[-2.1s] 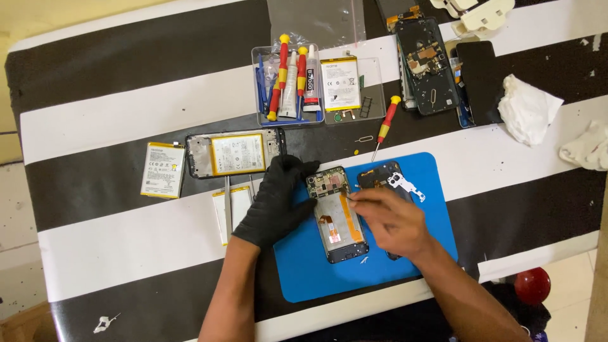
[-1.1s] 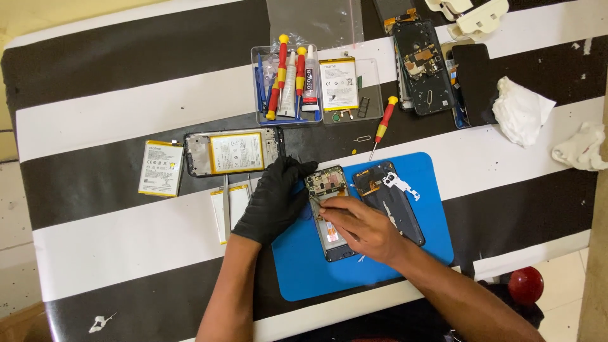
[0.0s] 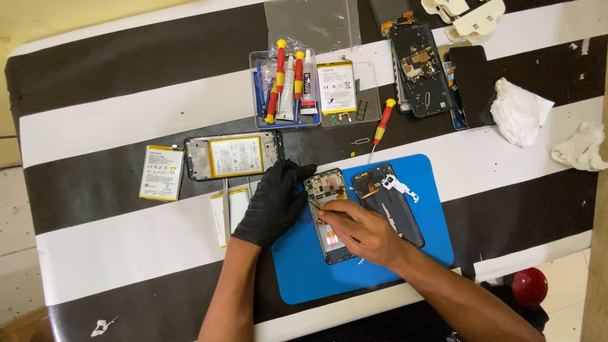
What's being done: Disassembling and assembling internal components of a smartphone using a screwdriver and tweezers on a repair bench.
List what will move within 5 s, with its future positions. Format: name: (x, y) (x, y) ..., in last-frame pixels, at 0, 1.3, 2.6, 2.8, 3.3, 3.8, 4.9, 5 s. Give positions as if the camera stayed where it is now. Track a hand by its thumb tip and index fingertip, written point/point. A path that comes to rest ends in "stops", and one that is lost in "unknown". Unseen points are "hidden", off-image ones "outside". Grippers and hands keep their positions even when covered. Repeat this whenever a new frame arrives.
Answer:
left hand: (307, 192)/(310, 168) (309, 191)/(308, 168) (323, 196)/(299, 158) (322, 196)/(300, 158) (321, 197)/(300, 160) (318, 201)/(304, 165) (318, 202)/(307, 168) (318, 201)/(302, 166)

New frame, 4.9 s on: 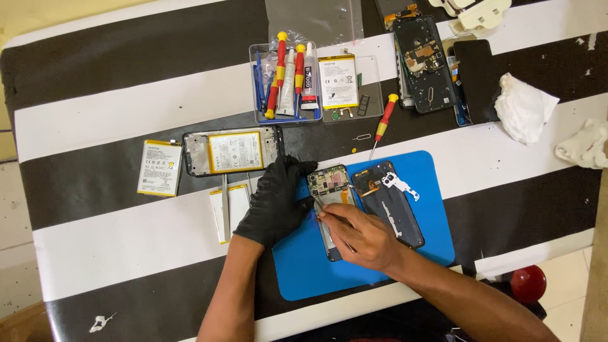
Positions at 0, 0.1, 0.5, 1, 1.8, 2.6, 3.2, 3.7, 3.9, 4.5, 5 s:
metal tweezers: (322, 208) (322, 208) (321, 209) (321, 209) (321, 207) (362, 193) (390, 184) (388, 189) (391, 190) (423, 139) (423, 139)
red and yellow screwdriver: (383, 125) (383, 125) (383, 125) (383, 125) (383, 125) (383, 125) (383, 125) (383, 125) (383, 125) (383, 125) (395, 132)
left hand: (318, 199)/(307, 164) (318, 198)/(302, 162) (318, 198)/(305, 164) (317, 199)/(309, 166) (319, 198)/(306, 164) (325, 195)/(311, 159) (325, 195)/(307, 159) (319, 194)/(309, 163) (320, 192)/(314, 163) (323, 190)/(306, 142) (326, 198)/(318, 157)
right hand: (329, 220)/(320, 218) (330, 220)/(320, 217) (329, 222)/(318, 218) (329, 222)/(320, 218) (331, 227)/(318, 215) (344, 214)/(334, 214) (374, 188)/(376, 186) (372, 192)/(374, 191) (375, 189)/(376, 186) (392, 112)/(412, 106) (402, 125)/(417, 89)

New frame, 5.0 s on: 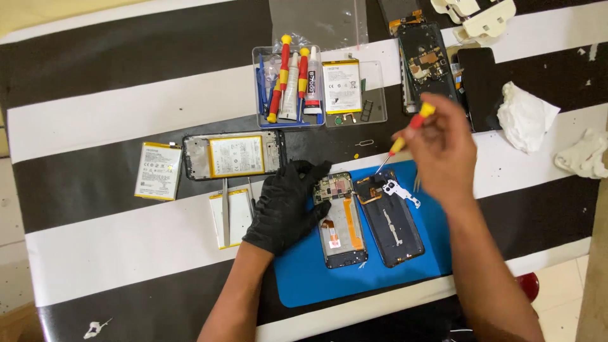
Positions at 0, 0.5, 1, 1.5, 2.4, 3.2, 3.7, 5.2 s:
red and yellow screwdriver: (402, 140) (373, 169) (374, 170) (373, 172) (373, 177) (373, 181) (368, 194) (371, 184)
left hand: (330, 204)/(322, 163) (330, 200)/(327, 163) (340, 196)/(308, 156) (339, 200)/(312, 157) (341, 202)/(315, 157) (340, 202)/(317, 159) stops
right hand: (409, 132)/(425, 97) (382, 167)/(392, 136) (382, 168)/(395, 137) (379, 170)/(392, 141) (380, 174)/(400, 149) (377, 179)/(393, 163) (375, 188)/(371, 185) (376, 183)/(383, 170)

